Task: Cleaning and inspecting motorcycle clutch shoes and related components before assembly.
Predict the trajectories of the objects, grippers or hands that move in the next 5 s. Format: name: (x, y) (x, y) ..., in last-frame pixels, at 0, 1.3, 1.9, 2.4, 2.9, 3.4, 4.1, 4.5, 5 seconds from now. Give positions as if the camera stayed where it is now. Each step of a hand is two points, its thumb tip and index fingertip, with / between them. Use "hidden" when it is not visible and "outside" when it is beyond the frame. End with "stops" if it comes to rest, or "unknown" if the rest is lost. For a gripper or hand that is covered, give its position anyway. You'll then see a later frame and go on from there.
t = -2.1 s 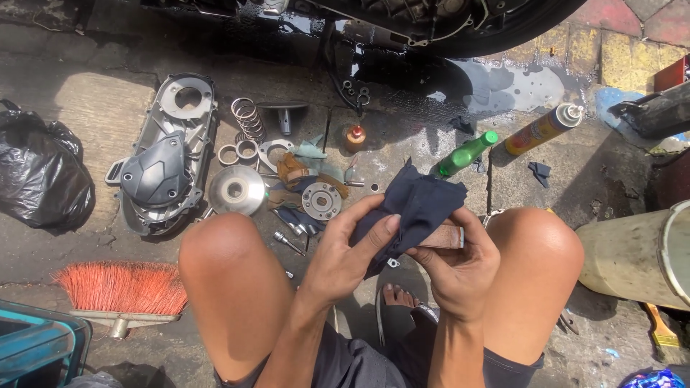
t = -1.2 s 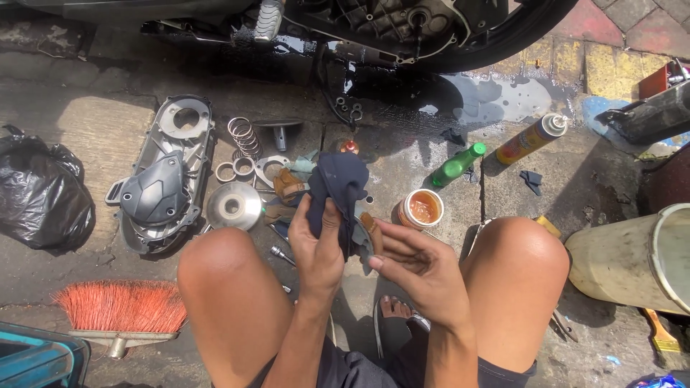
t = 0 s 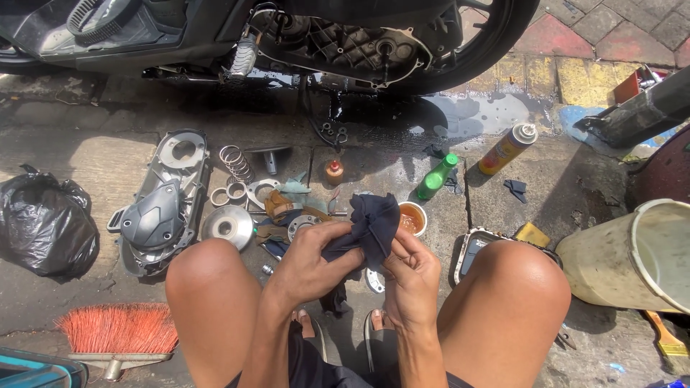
dark navy cloth: (369, 226) (352, 220) (321, 195) (356, 195) (339, 208) (324, 179) (321, 183) (325, 189) (350, 202)
curved gray metal clutch shoe: hidden (323, 319) (353, 228) (391, 203) (383, 220) (368, 212) (363, 213) (372, 225) (389, 233)
left hand: (360, 254)/(365, 239) (337, 210)/(333, 197) (308, 218)/(315, 189) (380, 236)/(375, 208) (317, 207)/(329, 185) (347, 217)/(339, 186) (352, 220)/(342, 186) (352, 236)/(347, 216) (363, 252)/(356, 234)
right hand: (382, 252)/(383, 225) (356, 324)/(337, 254) (364, 265)/(371, 222) (392, 245)/(407, 213) (397, 244)/(397, 212) (368, 251)/(380, 212) (365, 248)/(377, 213) (376, 251)/(381, 217) (391, 256)/(390, 222)

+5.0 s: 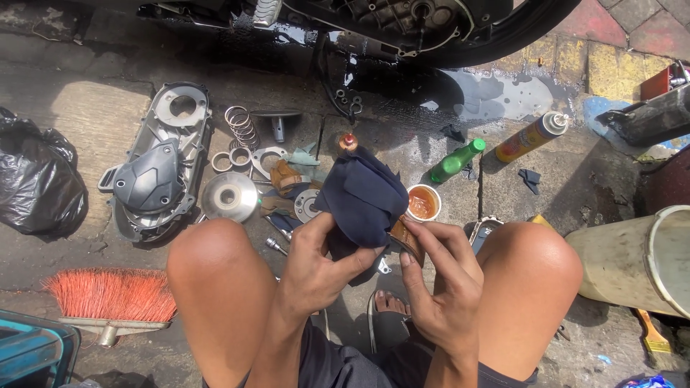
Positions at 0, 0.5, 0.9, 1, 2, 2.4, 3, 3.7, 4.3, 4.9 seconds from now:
dark navy cloth: (362, 198) (382, 220) (379, 218) (381, 227) (363, 198) (391, 178) (388, 186) (348, 190) (387, 195) (365, 197)
curved gray metal clutch shoe: (404, 235) (431, 246) (431, 246) (432, 252) (423, 206) hidden hidden (399, 227) (413, 253) (396, 243)
left hand: (374, 255)/(367, 234) (391, 269)/(390, 246) (373, 240)/(385, 223) (380, 241)/(392, 222) (372, 210)/(368, 213) (401, 215)/(375, 179) (381, 215)/(360, 156) (319, 192)/(307, 153) (406, 224)/(385, 183) (376, 220)/(356, 182)
right hand: (404, 259)/(407, 223) (419, 261)/(449, 216) (447, 273)/(457, 237) (438, 279)/(449, 241) (452, 201)/(421, 184) (407, 230)/(380, 218) (421, 225)/(391, 216) (415, 225)/(392, 208) (437, 221)/(392, 243) (415, 220)/(388, 252)

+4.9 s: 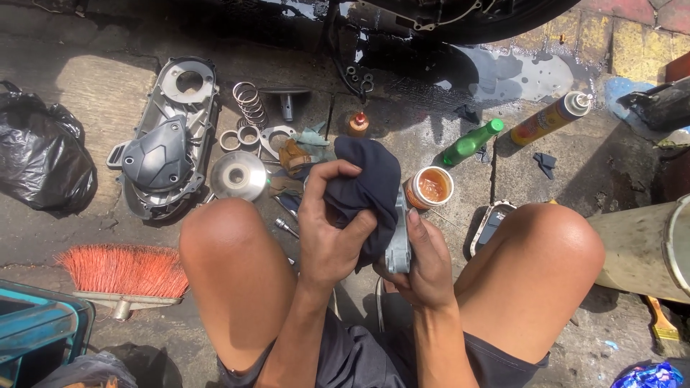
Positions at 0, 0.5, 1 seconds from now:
dark navy cloth: (367, 189) (377, 195) (304, 192)
curved gray metal clutch shoe: (399, 235) (393, 260) (405, 218)
left hand: (378, 212)/(357, 172) (402, 227)/(379, 170) (282, 183)/(301, 159)
right hand: (418, 212)/(391, 244) (412, 223)/(381, 244) (416, 215)/(362, 196)

